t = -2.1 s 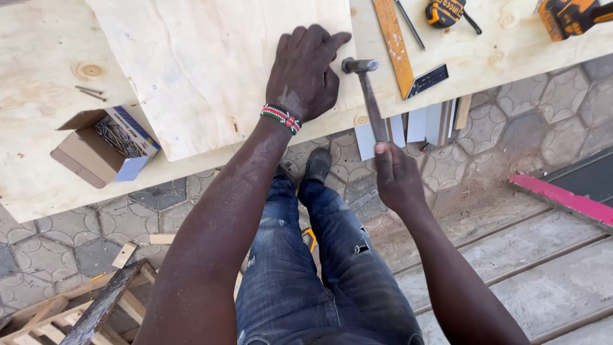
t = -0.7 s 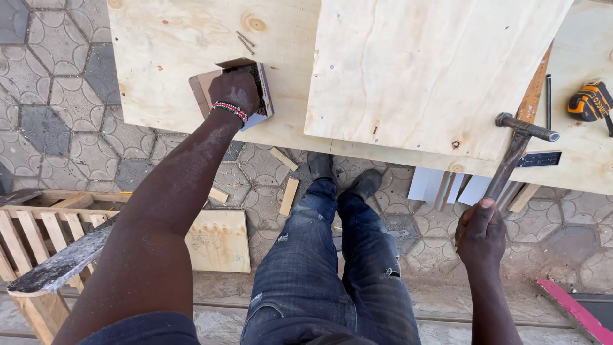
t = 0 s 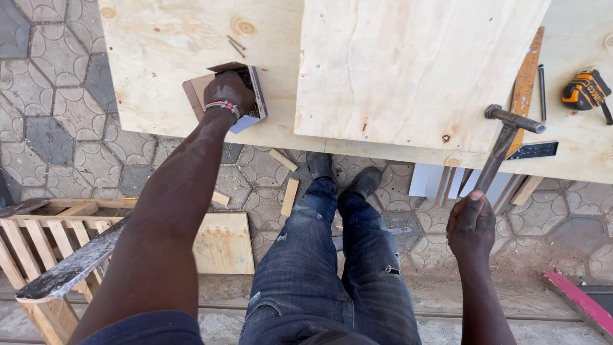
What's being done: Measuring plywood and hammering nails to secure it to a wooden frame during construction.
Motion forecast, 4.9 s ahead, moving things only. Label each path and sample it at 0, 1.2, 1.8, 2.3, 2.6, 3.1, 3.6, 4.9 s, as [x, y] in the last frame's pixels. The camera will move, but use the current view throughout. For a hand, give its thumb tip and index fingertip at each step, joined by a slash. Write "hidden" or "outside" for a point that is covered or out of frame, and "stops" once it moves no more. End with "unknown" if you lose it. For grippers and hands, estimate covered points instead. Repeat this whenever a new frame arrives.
metal hammer: [496, 156] [497, 153] outside outside outside outside outside outside
small steel nail: hidden [420, 41] outside outside outside outside stops
left hand: [244, 89]/[239, 96] [412, 27]/[411, 32] outside outside outside outside outside outside
right hand: [482, 193]/[453, 210] [480, 193]/[455, 211] outside outside outside outside outside [607, 49]/[550, 78]

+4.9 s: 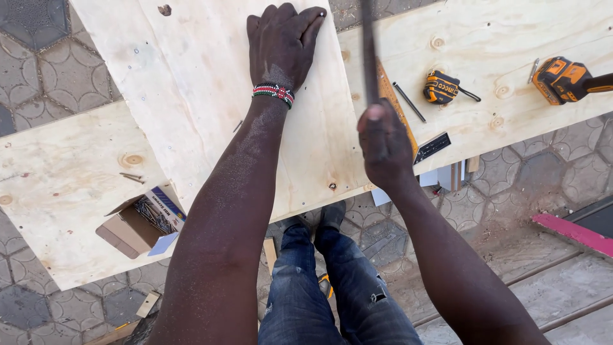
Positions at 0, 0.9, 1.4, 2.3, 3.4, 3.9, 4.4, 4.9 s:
metal hammer: [369, 53] [363, 61] [372, 62] [346, 54] [391, 46] [370, 36] [335, 55] [365, 86]
left hand: [318, 17]/[321, 15] [318, 20]/[319, 20] [315, 10]/[318, 9] [314, 20]/[313, 23] [296, 24]/outside [292, 26]/outside [293, 18]/[300, 6] unknown
right hand: [378, 106]/[364, 129] [346, 111]/[343, 131] [351, 112]/[344, 133] [353, 98]/[348, 129] [381, 99]/[377, 117] [375, 87]/[365, 122] [340, 99]/[342, 135] [338, 131]/[332, 153]

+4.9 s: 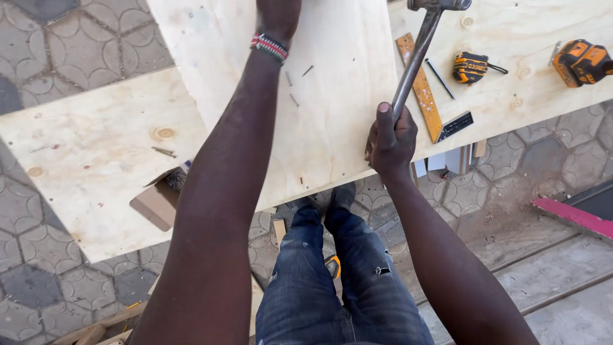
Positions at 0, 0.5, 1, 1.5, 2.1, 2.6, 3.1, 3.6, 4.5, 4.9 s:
metal hammer: [415, 59] [417, 70] [428, 71] [452, 71] [419, 68] [429, 57] [491, 38] [503, 72] [418, 78] [400, 70]
small steel nail: [307, 70] [331, 55] [355, 39] [376, 31] [377, 32] [375, 34] stops
right hand: [385, 104]/[375, 127] [384, 114]/[381, 132] [396, 119]/[389, 136] [430, 125]/[430, 142] [428, 116]/[422, 144] [436, 106]/[429, 140] [479, 108]/[452, 140] [462, 123]/[438, 137] [426, 112]/[421, 146] [407, 107]/[425, 138]

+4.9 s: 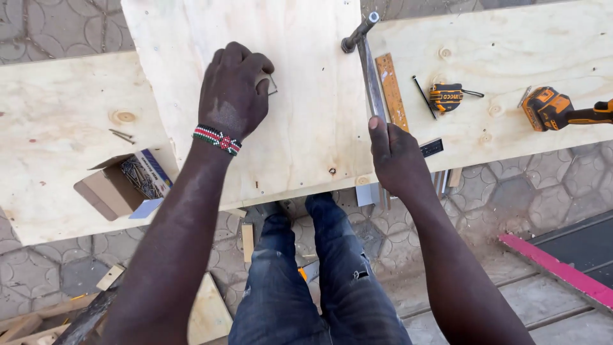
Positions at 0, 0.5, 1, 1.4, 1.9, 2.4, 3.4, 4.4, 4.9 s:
metal hammer: [371, 79] [387, 127] [401, 151] [401, 149] [408, 140] [389, 133] [429, 133] [431, 148] [379, 130]
small steel nail: [273, 81] hidden hidden hidden [359, 91] [361, 91] [355, 95] stops
left hand: [263, 74]/[269, 66] [266, 83]/[276, 81] [322, 83]/[332, 66] [349, 91]/[355, 88] [353, 93]/[357, 89] [355, 94]/[357, 90] [335, 111]/[351, 73] [334, 114]/[349, 75] [325, 102]/[344, 76]
right hand: [373, 117]/[388, 151] [387, 167]/[381, 198] [397, 196]/[382, 219] [399, 194]/[382, 216] [405, 187]/[386, 210] [390, 182]/[380, 205] [405, 190]/[390, 206] [397, 181]/[385, 206] [386, 183]/[387, 200]

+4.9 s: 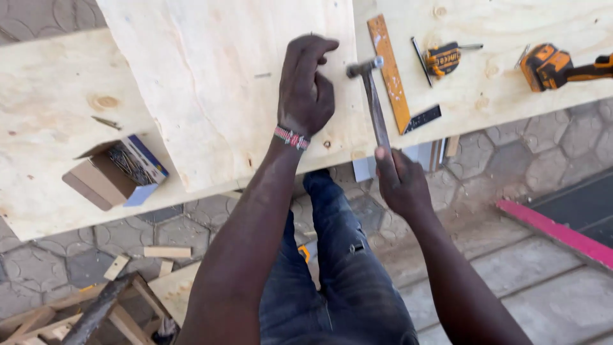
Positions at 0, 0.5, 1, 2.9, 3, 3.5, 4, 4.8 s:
metal hammer: [374, 108] [450, 144] [433, 133] [321, 189] [317, 183] [352, 191] [436, 29] [415, 20]
plywood panel on wooden frame: [235, 50] [235, 50] [235, 50] [264, 94] [266, 91] [263, 87] stops
small steel nail: [262, 75] hidden hidden hidden hidden hidden [328, 41] [339, 25]
left hand: [316, 82]/[334, 53] [265, 99]/[265, 94] [192, 87]/[192, 74] outside outside unknown
right hand: [384, 162]/[387, 180] [426, 184]/[415, 204] [401, 170]/[398, 166] [309, 241]/[300, 229] [301, 232]/[295, 221] [341, 238]/[334, 224] [410, 49]/outside [390, 48]/[394, 3]

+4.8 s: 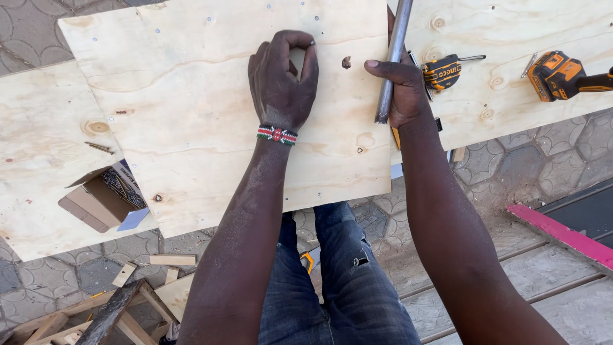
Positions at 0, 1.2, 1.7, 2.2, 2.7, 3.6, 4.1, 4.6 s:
metal hammer: [398, 34] [399, 111] [354, 96] [384, 87] [382, 90] [358, 85] [352, 90] [349, 100]
small steel nail: [314, 44] [323, 49] [322, 51] [324, 49] [325, 50] hidden hidden hidden
left hand: [310, 52]/[309, 48] [320, 56]/[321, 50] [320, 57]/[320, 51] [319, 57]/[317, 54] [311, 74]/[319, 32] [313, 79]/[316, 27] [317, 71]/[305, 19] [121, 198]/[124, 196]
right hand: [371, 65]/[377, 13] [388, 168]/[377, 171] [369, 147]/[357, 167] [379, 154]/[369, 167] [377, 156]/[374, 176] [374, 156]/[372, 174] [353, 139]/[353, 156] [352, 142]/[350, 165]

